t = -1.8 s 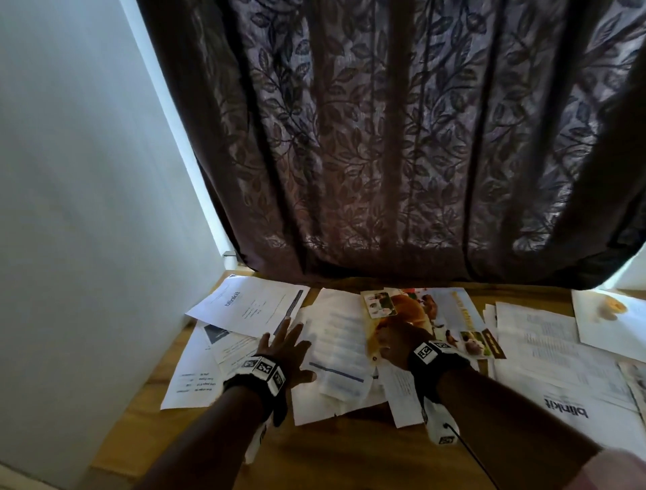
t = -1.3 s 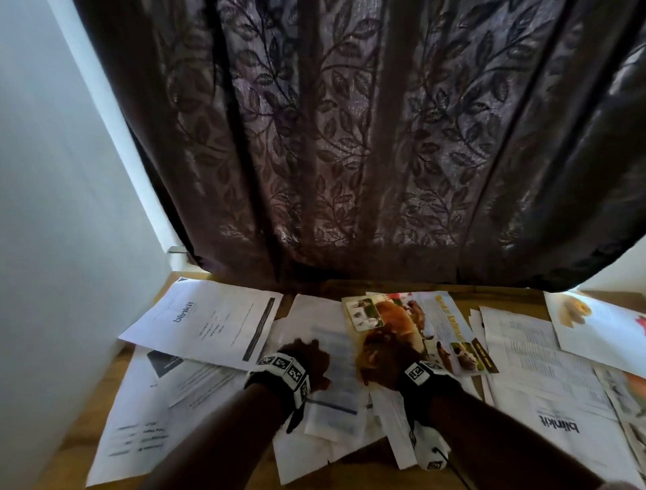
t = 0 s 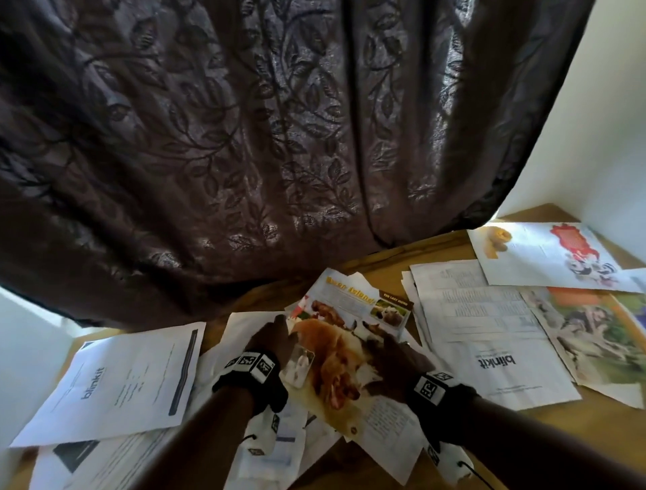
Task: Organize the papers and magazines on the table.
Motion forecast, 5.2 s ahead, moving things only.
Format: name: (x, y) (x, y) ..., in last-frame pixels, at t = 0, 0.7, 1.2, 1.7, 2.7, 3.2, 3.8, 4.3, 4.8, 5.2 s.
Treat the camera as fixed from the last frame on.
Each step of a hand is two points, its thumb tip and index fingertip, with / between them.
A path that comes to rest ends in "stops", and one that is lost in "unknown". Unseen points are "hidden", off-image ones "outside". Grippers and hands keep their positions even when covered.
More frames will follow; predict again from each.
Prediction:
magazine page with golden dog photo: (340, 349) (304, 355) (303, 382) (300, 382) (331, 329) stops
white blinkit sheet with black stripe: (119, 382) (119, 382) (119, 382) (124, 378) (214, 373) (290, 374) (296, 378) (267, 363) stops
left hand: (296, 333)/(283, 318) (247, 373)/(247, 364) (212, 418)/(208, 427) (194, 408)/(173, 381) (209, 422)/(245, 393) (234, 461)/(260, 427) (268, 455)/(272, 410) (400, 384)/(394, 363) (504, 328)/(495, 314) (506, 314)/(494, 302)
right hand: (365, 387)/(364, 330) (351, 348)/(356, 333) (322, 363)/(333, 340) (264, 405)/(248, 369) (265, 333)/(283, 337) (323, 394)/(325, 365) (338, 394)/(353, 368) (417, 370)/(423, 349) (525, 293)/(524, 277) (531, 286)/(530, 267)

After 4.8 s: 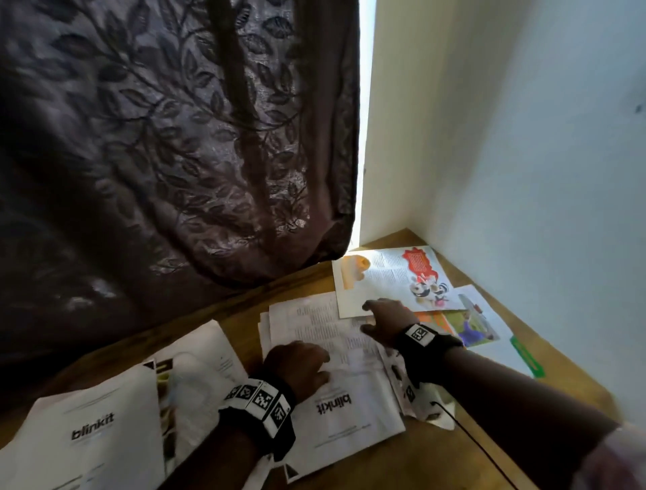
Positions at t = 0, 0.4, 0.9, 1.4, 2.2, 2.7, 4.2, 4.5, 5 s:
magazine page with red cartoon and donuts: (394, 281) (391, 278) (379, 276) (281, 338) (159, 416) (126, 462) (81, 439) stops
magazine with orange band and green corner: (459, 338) (459, 338) (459, 338) (459, 338) hidden hidden (442, 343) stops
left hand: (332, 370)/(330, 353) (339, 353)/(335, 339) (334, 313)/(324, 307) (238, 363)/(243, 344) (43, 484)/(11, 451) outside (366, 357)/(363, 338) (392, 322)/(384, 299) (394, 308)/(387, 301)
right hand: (361, 326)/(365, 309) (377, 314)/(379, 294) (375, 290)/(371, 291) (336, 360)/(306, 334) (152, 392)/(166, 380) (114, 439)/(126, 409) (420, 377)/(428, 348) (424, 385)/(434, 353) (425, 386)/(436, 351)

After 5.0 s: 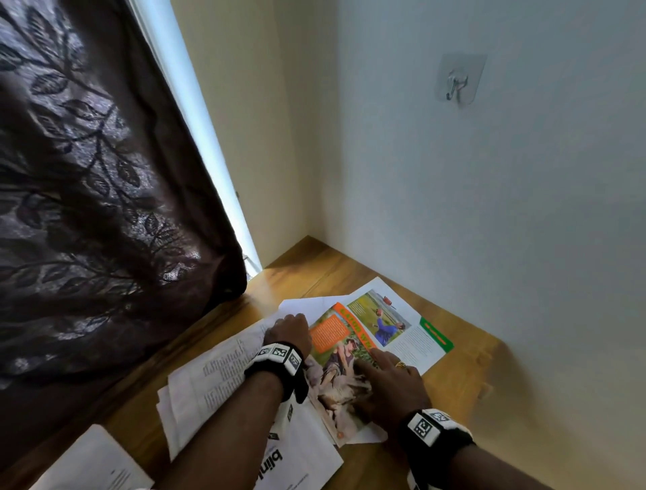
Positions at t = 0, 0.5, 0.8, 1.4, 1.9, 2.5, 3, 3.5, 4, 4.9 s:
magazine with orange band and green corner: (363, 349) (360, 352) (362, 349) (247, 385) outside outside outside outside outside outside
left hand: (307, 329)/(299, 323) (300, 337)/(298, 324) (299, 323)/(296, 323) (162, 431)/(169, 404) outside outside outside outside outside outside
right hand: (351, 405)/(354, 362) (351, 405)/(352, 363) (355, 397)/(359, 368) (308, 365)/(327, 357) outside outside outside outside outside outside

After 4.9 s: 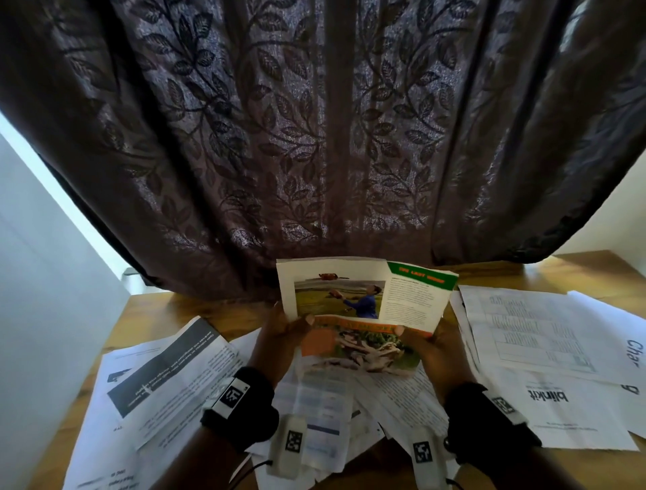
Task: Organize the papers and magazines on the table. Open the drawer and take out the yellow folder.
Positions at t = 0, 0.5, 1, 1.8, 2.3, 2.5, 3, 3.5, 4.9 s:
magazine with orange band and green corner: (361, 318) (346, 342) (368, 387) (415, 360) (421, 402) (420, 402) (429, 406) stops
left hand: (311, 316)/(308, 291) (318, 336)/(323, 334) (342, 348)/(339, 335) (369, 359)/(374, 339) (378, 406)/(366, 391) (373, 421)/(363, 403) outside/(370, 483) outside outside
right hand: (398, 329)/(403, 304) (399, 353)/(398, 337) (422, 368)/(415, 348) (494, 399)/(490, 389) (492, 420)/(492, 415) (501, 429)/(498, 413) (478, 471)/(475, 440) outside outside

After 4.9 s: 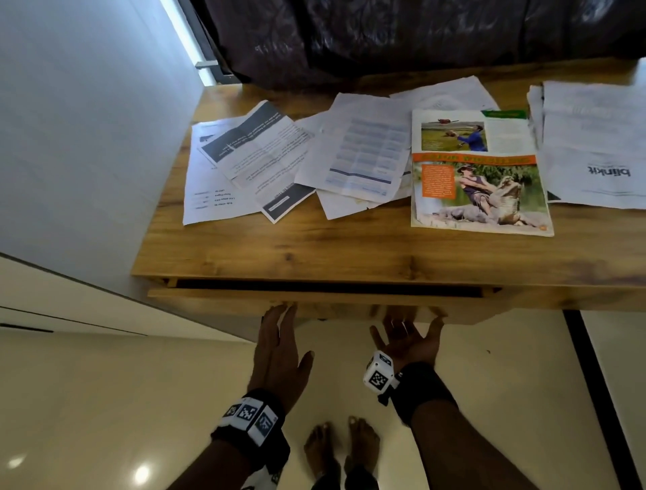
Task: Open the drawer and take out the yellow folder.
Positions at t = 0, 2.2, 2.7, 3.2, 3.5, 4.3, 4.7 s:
wooden desk drawer: (323, 301) (312, 347) (312, 347) (312, 347) (312, 347) (312, 347) (316, 350)
yellow plastic folder: hidden (324, 336) (305, 374) (287, 278) (291, 197) (282, 186) (283, 191)
left hand: (309, 356)/(294, 308) (228, 328)/(232, 318) (177, 352)/(167, 377) (90, 267)/(128, 265) (182, 212)/(184, 179) (232, 252)/(229, 221) (265, 422)/(278, 394)
right hand: (440, 314)/(400, 306) (413, 313)/(413, 325) (415, 359)/(411, 368) (422, 261)/(412, 248) (392, 185)/(402, 172) (362, 219)/(371, 199) (314, 403)/(309, 381)

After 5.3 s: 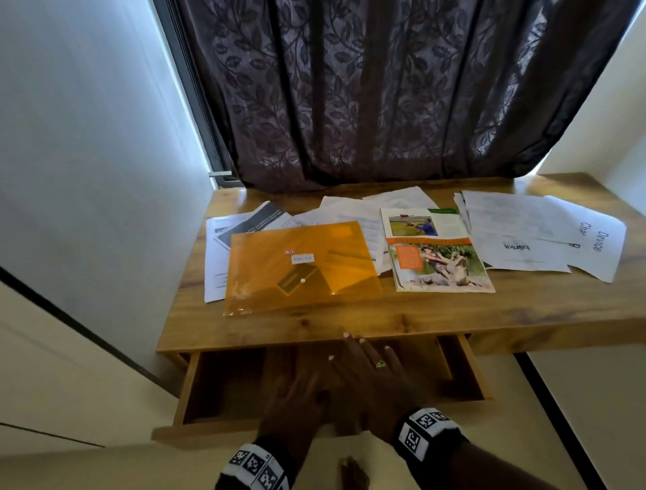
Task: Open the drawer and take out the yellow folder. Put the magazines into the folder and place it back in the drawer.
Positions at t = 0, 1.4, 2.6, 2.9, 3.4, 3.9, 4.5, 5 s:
magazine with orange band and green corner: (434, 248) (434, 248) (434, 248) (434, 248) (426, 252) (423, 258) (422, 255) (442, 258)
yellow plastic folder: (301, 267) (296, 254) (284, 231) (283, 232) (293, 220) stops
left hand: (310, 423)/(322, 400) (299, 293)/(305, 267) (314, 241)/(315, 219) (349, 231)/(340, 219) (394, 222)/(384, 202) (401, 217)/(387, 209) (410, 210)/(399, 203) (451, 235)/(447, 212)
right hand: (354, 417)/(335, 359) (342, 292)/(343, 276) (348, 227)/(339, 230) (383, 214)/(379, 215) (436, 247)/(442, 225) (436, 250)/(445, 228) stops

